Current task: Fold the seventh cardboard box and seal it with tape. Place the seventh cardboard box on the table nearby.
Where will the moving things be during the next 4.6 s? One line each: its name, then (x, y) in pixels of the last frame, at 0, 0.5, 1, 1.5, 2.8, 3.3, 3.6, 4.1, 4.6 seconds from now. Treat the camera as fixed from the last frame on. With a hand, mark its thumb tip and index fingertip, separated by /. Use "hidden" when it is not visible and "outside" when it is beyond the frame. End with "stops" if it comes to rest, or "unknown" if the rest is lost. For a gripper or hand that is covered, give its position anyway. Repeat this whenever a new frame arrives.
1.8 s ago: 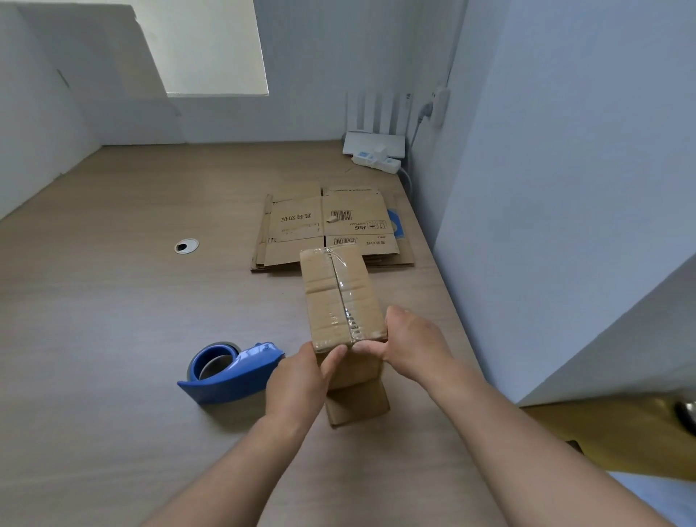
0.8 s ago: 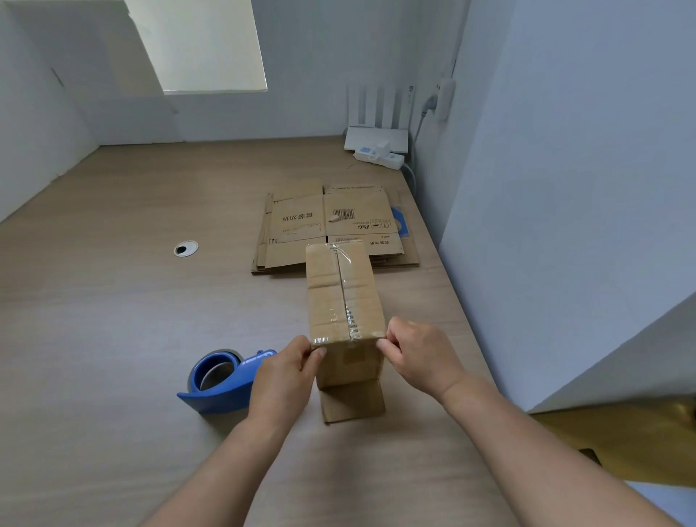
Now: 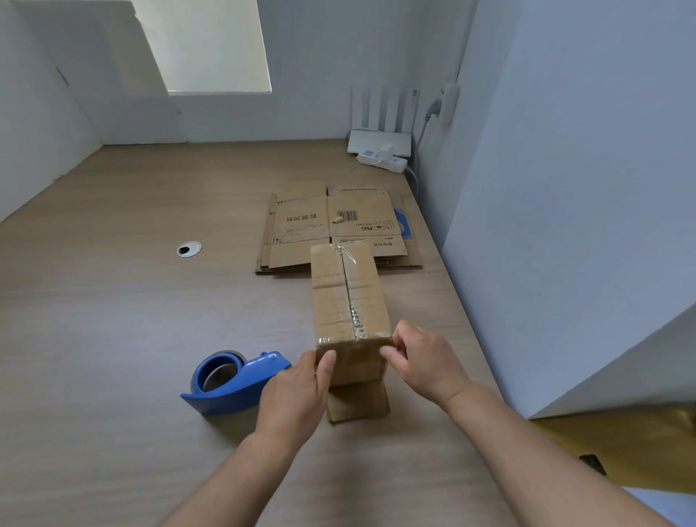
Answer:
narrow plain cardboard box: (351, 318) (351, 321) (349, 314) (350, 317) (370, 336) (384, 330) (373, 322) outside hidden
left hand: (331, 350)/(322, 370) (315, 345)/(316, 360) (321, 322)/(306, 307) (321, 280)/(325, 290) (374, 356)/(337, 334) (330, 334)/(334, 346) (297, 351)/(298, 378) outside unknown
right hand: (380, 343)/(395, 345) (388, 322)/(400, 347) (372, 315)/(383, 334) (354, 283)/(365, 298) (369, 329)/(393, 332) (441, 317)/(437, 325) (420, 292)/(412, 306) (196, 430)/(211, 475) outside

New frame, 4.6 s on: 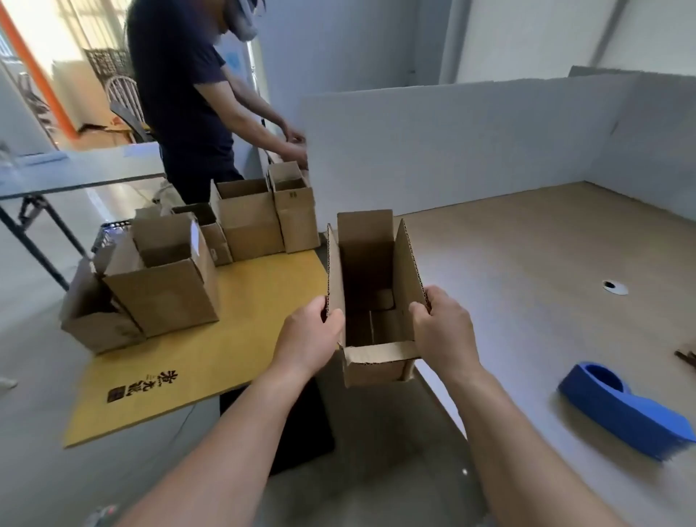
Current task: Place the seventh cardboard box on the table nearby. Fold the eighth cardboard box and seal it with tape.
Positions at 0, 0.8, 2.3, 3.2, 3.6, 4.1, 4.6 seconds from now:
narrow plain cardboard box: (373, 299) (213, 237) (210, 254) hidden hidden hidden hidden
printed cardboard box with barcodes: (688, 354) (688, 354) (688, 354) (688, 354) (688, 354) outside outside
left hand: (337, 308)/(329, 325) (193, 242)/(191, 247) (347, 280)/(348, 270) outside outside outside outside
right hand: (420, 302)/(419, 313) (249, 236)/(251, 237) (395, 299)/(401, 296) outside outside outside outside

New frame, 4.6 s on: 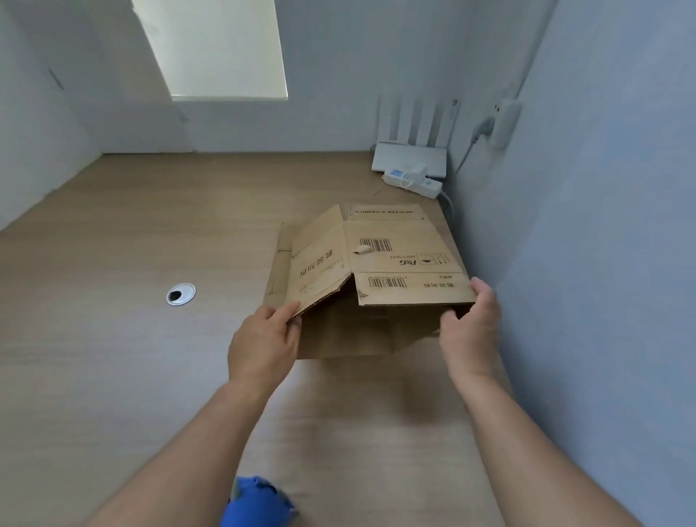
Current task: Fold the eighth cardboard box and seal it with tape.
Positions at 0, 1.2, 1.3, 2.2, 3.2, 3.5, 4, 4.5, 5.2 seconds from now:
printed cardboard box with barcodes: (372, 277) (385, 393) (372, 378) (346, 342) (375, 470) (362, 497) (352, 490) (346, 487) (365, 521)
blue tape dispenser: (256, 505) (256, 505) (256, 505) (256, 505) (256, 505) (256, 505) (256, 505) outside (294, 468)
left hand: (293, 310)/(296, 295) (322, 391)/(340, 353) (319, 389)/(331, 354) (303, 343)/(257, 298) (336, 502)/(305, 419) (312, 524)/(281, 438) outside/(168, 452) outside outside
right hand: (453, 307)/(478, 275) (460, 461)/(433, 430) (473, 455)/(432, 375) (371, 262)/(418, 218) (427, 434)/(432, 382) (404, 479)/(403, 439) outside/(371, 413) (321, 516)/(365, 411) outside/(373, 405)

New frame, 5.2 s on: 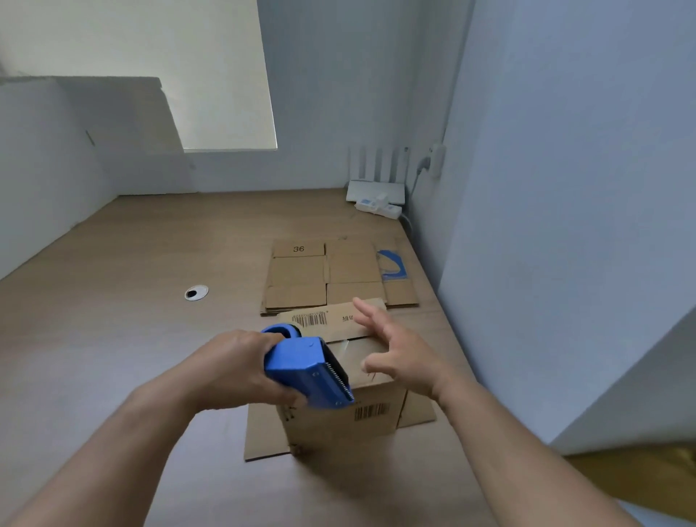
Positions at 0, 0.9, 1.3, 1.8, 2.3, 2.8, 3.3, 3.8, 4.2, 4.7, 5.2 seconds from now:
blue tape dispenser: (299, 364) (320, 350) (321, 347) (244, 351) (281, 332) (281, 329) (272, 323) (278, 321) (282, 321) (283, 324) (276, 332)
left hand: (301, 397)/(289, 367) (326, 374)/(318, 342) (338, 375)/(317, 342) (286, 350)/(246, 346) (319, 335)/(281, 322) (324, 334)/(282, 322) (314, 325)/(274, 317) (320, 328)/(281, 317) (322, 327)/(283, 319) (323, 332)/(285, 320) (316, 330)/(275, 330)
right hand: (358, 367)/(347, 300) (364, 330)/(364, 335) (366, 322)/(370, 325) (393, 315)/(395, 319) (417, 324)/(411, 327) (415, 311)/(416, 318) (409, 314)/(411, 321) (421, 338)/(421, 340) (412, 334)/(413, 341) (397, 316)/(407, 341) (389, 317)/(401, 330)

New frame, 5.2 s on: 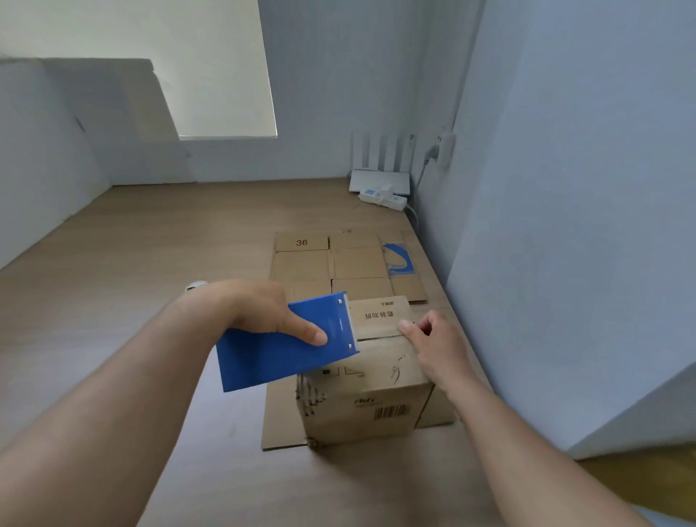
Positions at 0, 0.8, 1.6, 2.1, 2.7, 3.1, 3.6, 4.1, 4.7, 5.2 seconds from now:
printed cardboard box with barcodes: (364, 372) (355, 370) (355, 376) (362, 372) (359, 368) (361, 370) (363, 369) (387, 387) (370, 356) (361, 351)
blue tape dispenser: (285, 342) (212, 368) (213, 417) (224, 434) stops
left hand: (328, 338)/(283, 337) (256, 371)/(228, 355) (233, 413)/(213, 414) (342, 322)/(292, 326) (332, 327)/(311, 347) (311, 329)/(322, 354) (283, 343)/(297, 375) (342, 394)/(297, 340) (369, 379)/(301, 333) (316, 395)/(271, 343)
right hand: (401, 319)/(415, 334) (401, 321)/(416, 336) (398, 319)/(412, 334) (399, 317)/(413, 335) (363, 327)/(419, 314) (405, 317)/(412, 339) (419, 315)/(418, 348) (405, 308)/(402, 317) (391, 334)/(393, 316) (391, 331)/(414, 298)

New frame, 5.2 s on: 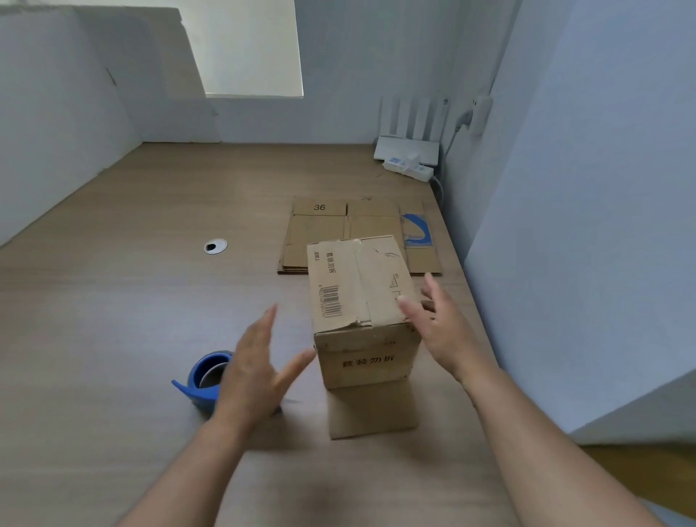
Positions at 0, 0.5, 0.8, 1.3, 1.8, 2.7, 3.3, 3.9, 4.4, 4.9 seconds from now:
blue tape dispenser: (212, 382) (224, 386) (242, 375) (280, 398) (204, 365) (269, 352) (258, 355) (243, 339) (206, 364) (205, 338)
left hand: (314, 351)/(275, 299) (258, 404)/(228, 388) (274, 393)/(248, 363) (316, 409)/(287, 361) (224, 385)/(211, 349) (288, 359)/(273, 345) (281, 356)/(261, 348) (285, 329)/(253, 325) (253, 357)/(220, 354) (209, 338)/(186, 332)
right hand: (394, 297)/(424, 268) (423, 308)/(435, 299) (360, 353)/(371, 340) (347, 344)/(351, 354) (442, 313)/(442, 328) (422, 320)/(417, 330) (380, 300)/(431, 278) (373, 300)/(426, 276) (374, 301)/(425, 276) (370, 298)/(421, 274)

